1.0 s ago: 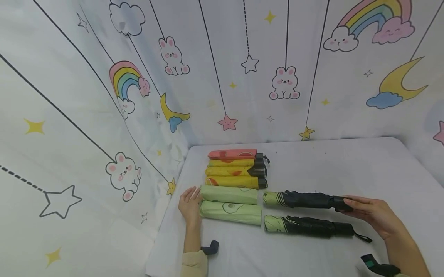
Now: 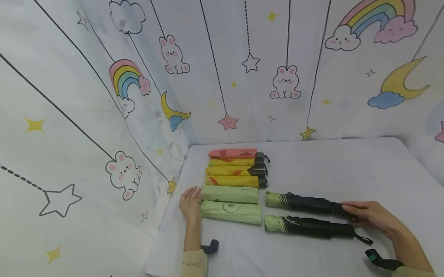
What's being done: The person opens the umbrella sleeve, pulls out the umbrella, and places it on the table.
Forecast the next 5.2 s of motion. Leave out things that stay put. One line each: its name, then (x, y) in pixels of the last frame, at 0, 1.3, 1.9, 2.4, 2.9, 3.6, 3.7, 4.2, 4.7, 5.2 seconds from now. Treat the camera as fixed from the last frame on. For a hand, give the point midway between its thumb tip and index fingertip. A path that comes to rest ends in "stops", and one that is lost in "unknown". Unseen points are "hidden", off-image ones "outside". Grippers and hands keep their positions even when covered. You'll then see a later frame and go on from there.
black and green folded umbrella: (310, 205) (308, 214) (289, 215) stops
left hand: (197, 192) (197, 192) (196, 190) (197, 184) (199, 179) (201, 176) (201, 176) (204, 176) stops
right hand: (345, 209) (345, 209) (335, 194) (312, 183) (293, 178) (278, 177) (276, 179) (269, 181) (265, 183) (263, 186)

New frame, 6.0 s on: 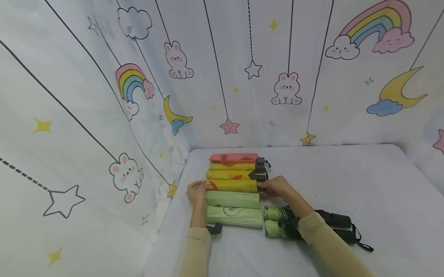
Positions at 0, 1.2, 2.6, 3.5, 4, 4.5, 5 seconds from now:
black and yellow folded umbrella: (261, 187) (261, 185) (265, 184) (267, 184) stops
right hand: (261, 186) (262, 184) (269, 183) (273, 183) (276, 183) stops

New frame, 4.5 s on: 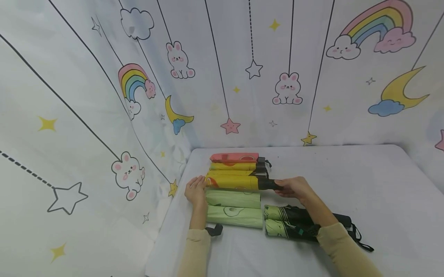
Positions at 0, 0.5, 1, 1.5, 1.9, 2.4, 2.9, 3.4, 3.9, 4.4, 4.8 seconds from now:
black and yellow folded umbrella: (270, 184) (270, 184) (271, 183) (273, 183) (274, 184) (276, 185) (277, 184) (278, 183) (279, 184) (281, 184) (283, 184)
right hand: (278, 183) (279, 184) (281, 183) (285, 183) (288, 184) (291, 185) (293, 185) (297, 184) (302, 184) (306, 184) (309, 185)

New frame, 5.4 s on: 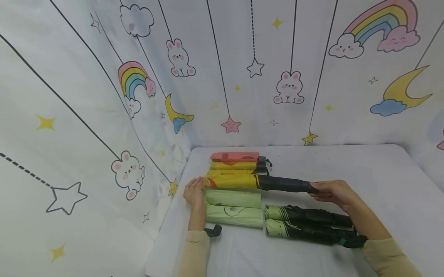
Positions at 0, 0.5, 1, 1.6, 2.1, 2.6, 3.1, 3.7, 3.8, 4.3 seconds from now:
black and yellow folded umbrella: (286, 184) (288, 186) (291, 186) (295, 188) (299, 192) (302, 199) (303, 203) stops
right hand: (313, 186) (316, 187) (322, 187) (327, 190) (333, 194) (336, 199) (336, 202) stops

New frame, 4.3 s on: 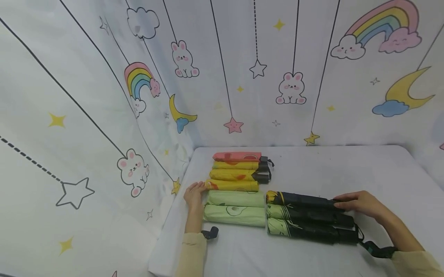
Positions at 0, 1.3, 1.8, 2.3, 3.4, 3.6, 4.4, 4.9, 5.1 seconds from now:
black and yellow folded umbrella: (306, 202) (290, 198) stops
left hand: (201, 184) (202, 173) (207, 168) stops
right hand: (339, 202) (305, 181) (290, 175) (281, 176) (268, 181) (269, 178) (266, 172) stops

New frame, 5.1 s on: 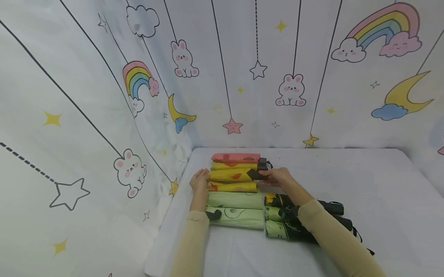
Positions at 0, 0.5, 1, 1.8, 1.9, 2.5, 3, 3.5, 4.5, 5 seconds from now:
black and yellow folded umbrella: (257, 175) (258, 175) (260, 174) (263, 175) (263, 175) (265, 175) (267, 176) (268, 176) stops
right hand: (265, 172) (268, 171) (270, 172) (275, 172) (275, 173) (278, 173) (282, 173) (284, 174) (290, 174) (291, 174)

